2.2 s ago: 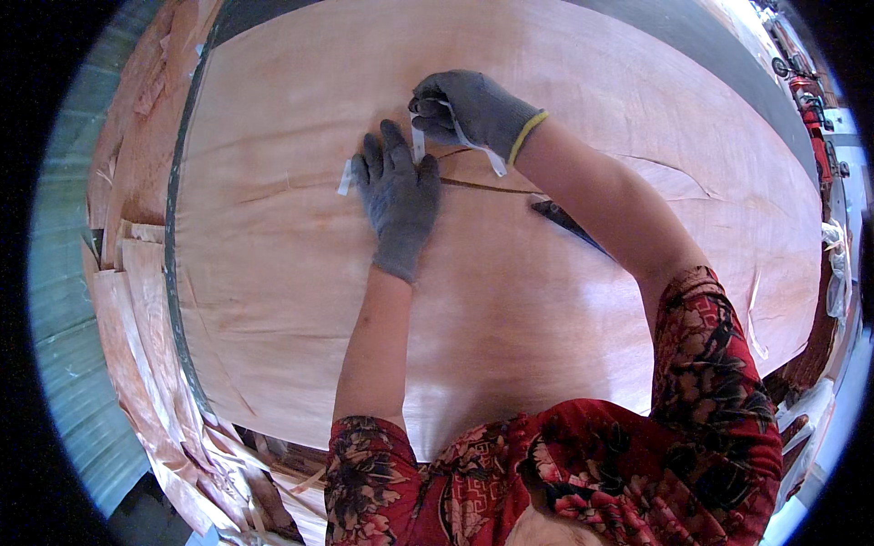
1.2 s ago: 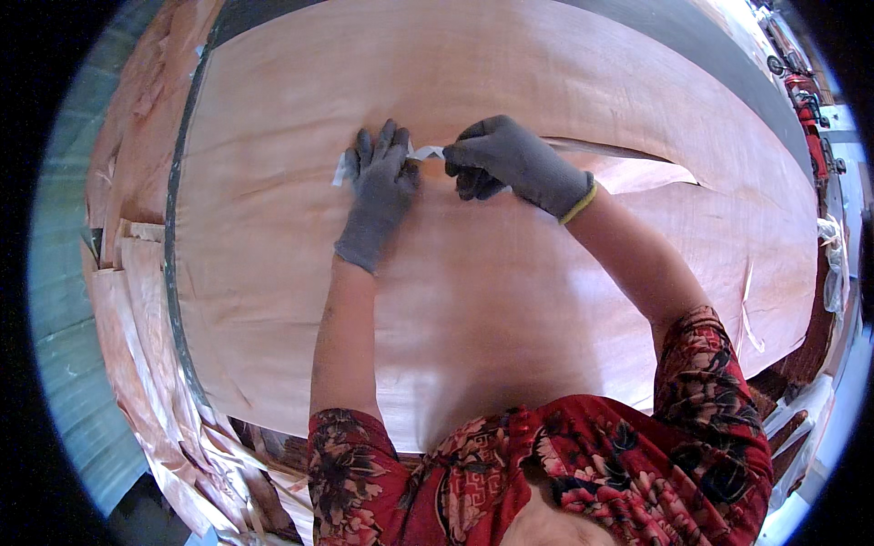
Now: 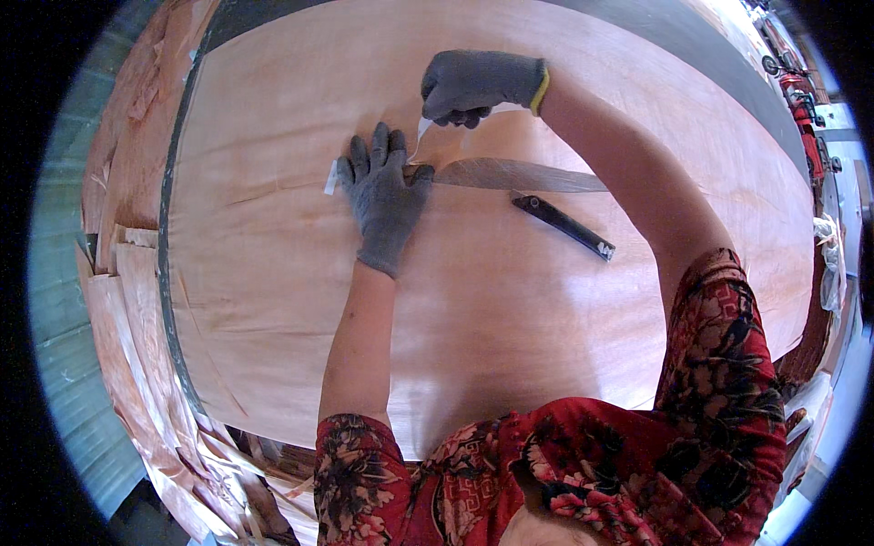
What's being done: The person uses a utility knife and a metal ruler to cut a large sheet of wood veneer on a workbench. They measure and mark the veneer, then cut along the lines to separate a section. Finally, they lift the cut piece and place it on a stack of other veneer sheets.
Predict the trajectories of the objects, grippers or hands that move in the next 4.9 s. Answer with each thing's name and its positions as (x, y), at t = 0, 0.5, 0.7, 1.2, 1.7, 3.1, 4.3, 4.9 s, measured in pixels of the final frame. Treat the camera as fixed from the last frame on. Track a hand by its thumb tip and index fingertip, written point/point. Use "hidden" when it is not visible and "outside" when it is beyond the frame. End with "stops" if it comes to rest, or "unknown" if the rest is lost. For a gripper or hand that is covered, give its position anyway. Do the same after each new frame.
white perforated tape strip: (425, 126) (417, 133) (418, 132) (401, 115) (432, 146) (441, 196) (713, 209) (698, 266)
black utility knife: (564, 225) (564, 225) (564, 225) (564, 225) (564, 225) (564, 225) (564, 225) (588, 261)
leaf-shaped veneer patch: (519, 141) (529, 172) (529, 172) (527, 164) (548, 155) stops
left hand: (425, 167)/(395, 134) (463, 208)/(450, 171) (478, 208)/(466, 167) (485, 209)/(470, 172) (390, 189)/(334, 161) (406, 177)/(396, 148) (436, 173)/(414, 135) (555, 263)/(584, 250)
right hand: (429, 117)/(448, 122) (430, 136)/(444, 143) (429, 137)/(441, 143) (410, 101)/(431, 104) (442, 141)/(465, 152) (456, 210)/(464, 226) (717, 212)/(700, 198) (705, 270)/(692, 253)

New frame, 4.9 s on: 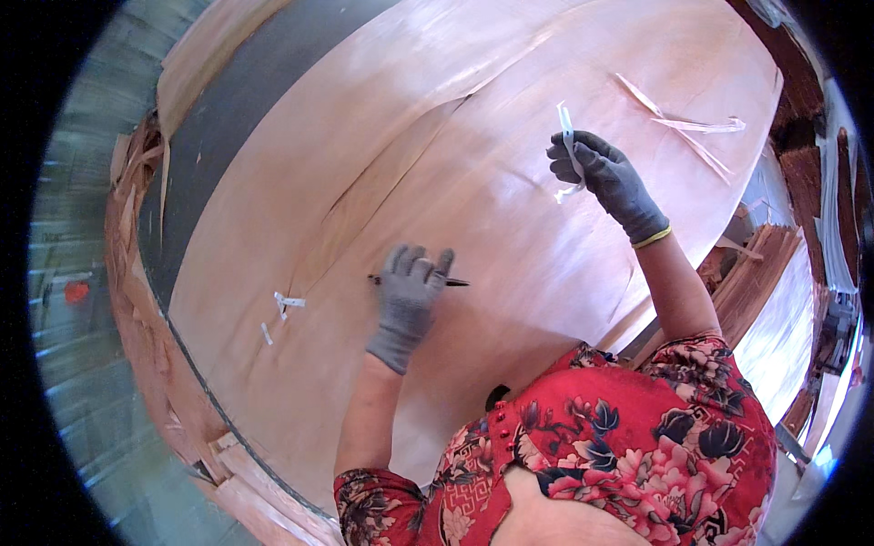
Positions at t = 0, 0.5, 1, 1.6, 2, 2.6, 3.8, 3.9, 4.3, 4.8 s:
white perforated tape strip: (571, 147) (465, 193) (412, 262) (421, 268) (419, 277) (418, 257) (443, 324) (444, 322) (459, 331) (433, 322)
black utility knife: (421, 280) (442, 299) stops
left hand: (434, 281)/(446, 249) (453, 216)/(452, 202) (354, 264)/(382, 251) (342, 271)/(371, 252) (300, 270)/(337, 254) (298, 271)/(334, 240) (280, 346)/(357, 344) (282, 344)/(359, 343) (284, 341)/(372, 358) (295, 347)/(325, 322)
right hand: (579, 145)/(557, 139) (494, 212)/(477, 209) (495, 267)/(472, 254) (516, 281)/(500, 272) (530, 275)/(496, 277) (524, 281)/(498, 269) (539, 259)/(503, 326) (538, 263)/(504, 327) (543, 294)/(515, 328) (535, 304)/(522, 320)

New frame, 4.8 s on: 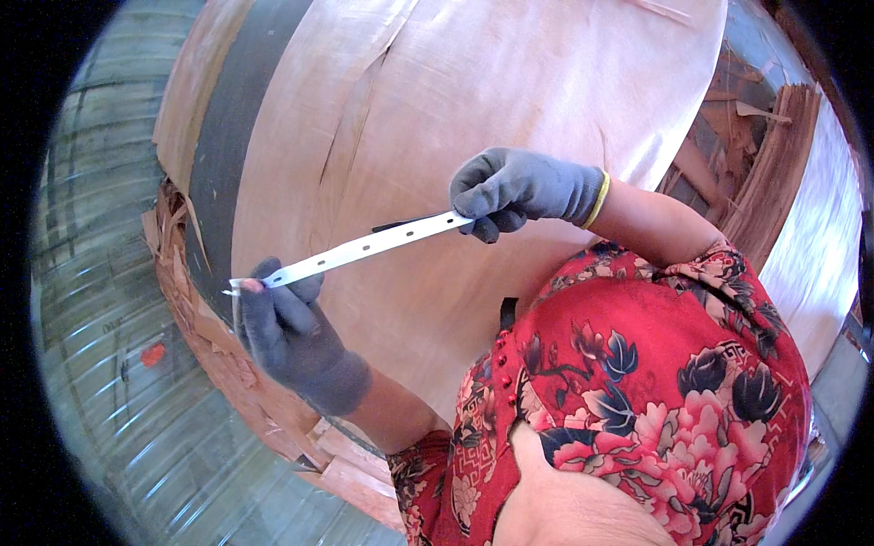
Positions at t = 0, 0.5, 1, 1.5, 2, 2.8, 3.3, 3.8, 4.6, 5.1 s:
white perforated tape strip: (355, 250) (349, 230) (417, 205) (510, 99) (486, 112) (433, 74) (419, 71) (480, 18) (496, 63) (505, 93)
left hand: (253, 293)/(278, 272) (317, 238)/(337, 233) (407, 207)/(424, 213) (385, 150)/(317, 145) (389, 132)/(317, 128) (396, 103)/(335, 79) (405, 100)/(386, 62) (404, 102)/(408, 67) (428, 70)/(417, 27) (438, 67)/(410, 32)
right hand: (460, 209)/(466, 230) (471, 158)/(468, 136) (445, 214)/(449, 225) (523, 101)/(518, 131) (496, 113)/(496, 142) (402, 63)/(408, 81) (425, 71)/(439, 86) (425, 16)/(449, 32) (427, 38)/(456, 41) (454, 70)/(464, 85)

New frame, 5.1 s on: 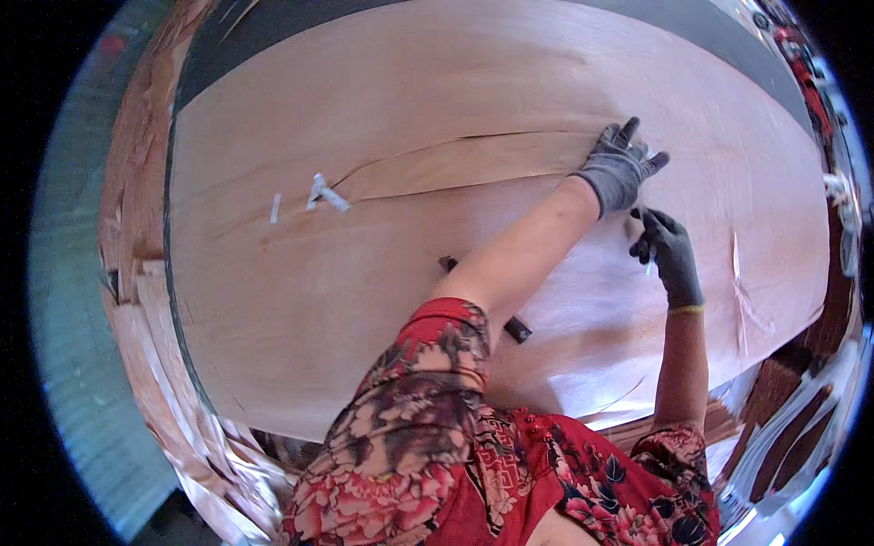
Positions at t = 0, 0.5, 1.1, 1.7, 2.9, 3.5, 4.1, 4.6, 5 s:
white perforated tape strip: (647, 259) (539, 194) (502, 152) (506, 166) hidden hidden (530, 127) (535, 127) (540, 129)
left hand: (633, 189)/(653, 153) (455, 157)/(442, 115) (462, 158)/(456, 126) (464, 163)/(467, 128) (510, 195)/(523, 174) (529, 138)/(510, 79) (527, 139)/(517, 93) (529, 142)/(530, 94) (523, 137)/(530, 92)
right hand: (648, 213)/(635, 222) (529, 149)/(531, 176) (478, 117)/(490, 142) (479, 140)/(495, 149) (525, 204)/(528, 209) (576, 123)/(570, 142) (532, 122)/(547, 142) (534, 129)/(555, 148) (567, 139)/(586, 153)

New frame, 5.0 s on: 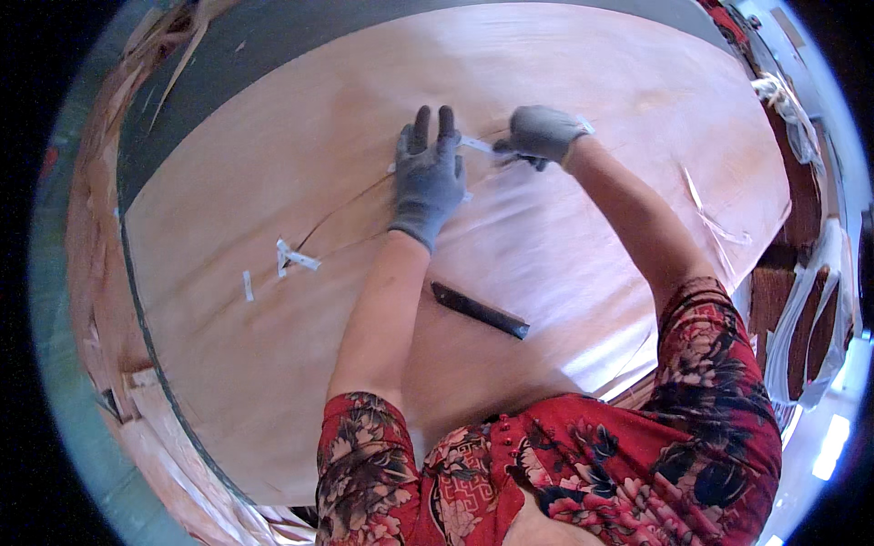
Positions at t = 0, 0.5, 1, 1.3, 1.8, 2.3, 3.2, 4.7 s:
short white tape piece: (302, 258) (302, 258) (302, 258) (302, 258) (302, 258) (300, 255) (295, 248) (289, 208)
left hand: (459, 156)/(454, 109) (344, 225)/(295, 209) (289, 240)/(238, 222) (291, 254)/(246, 243) (286, 263)/(247, 245) (289, 261)/(242, 244) (287, 259)/(247, 242) (301, 252)/(285, 238)
right hand: (502, 144)/(524, 151) (426, 156)/(430, 115) (429, 155)/(433, 118) (404, 177)/(394, 155) (331, 248)/(321, 247) (322, 247)/(305, 240) (311, 239)/(314, 221) (306, 203)/(314, 194)

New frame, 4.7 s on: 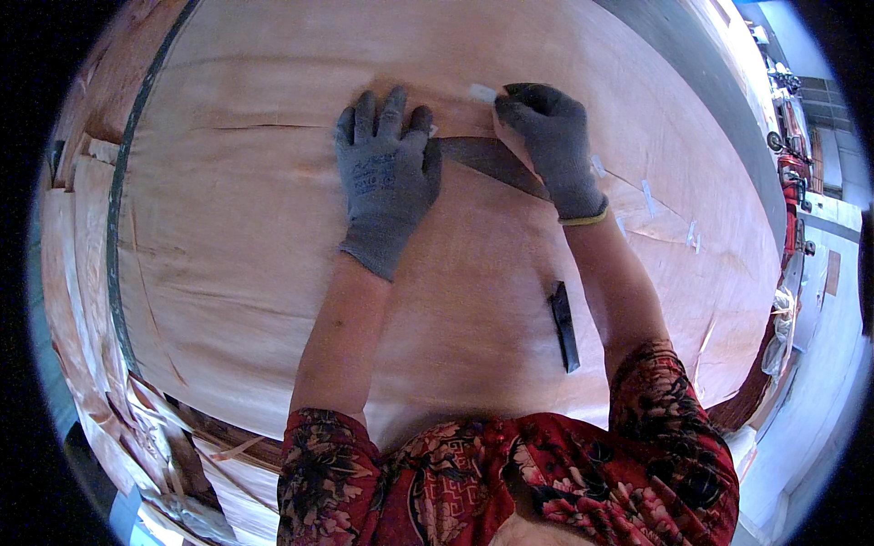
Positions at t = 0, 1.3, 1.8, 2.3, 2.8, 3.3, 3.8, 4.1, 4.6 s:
leaf-shaped veneer patch: (604, 195) (626, 200) stops
short white tape piece: (483, 94) (457, 150) stops
left hand: (431, 142)/(423, 113) (420, 146)/(421, 116) (422, 140)/(417, 113) (420, 134)/(409, 126) (423, 147)/(414, 125) (426, 155)/(425, 116) (428, 144)/(416, 102) (426, 147)/(411, 96) (427, 142)/(393, 72)
right hand: (498, 106)/(502, 104) (468, 263)/(493, 178) (463, 250)/(487, 170) (507, 192)/(534, 132) (517, 173)/(531, 138) (504, 173)/(518, 131) (506, 158)/(516, 126) (517, 151)/(535, 105) (523, 35)/(547, 10)

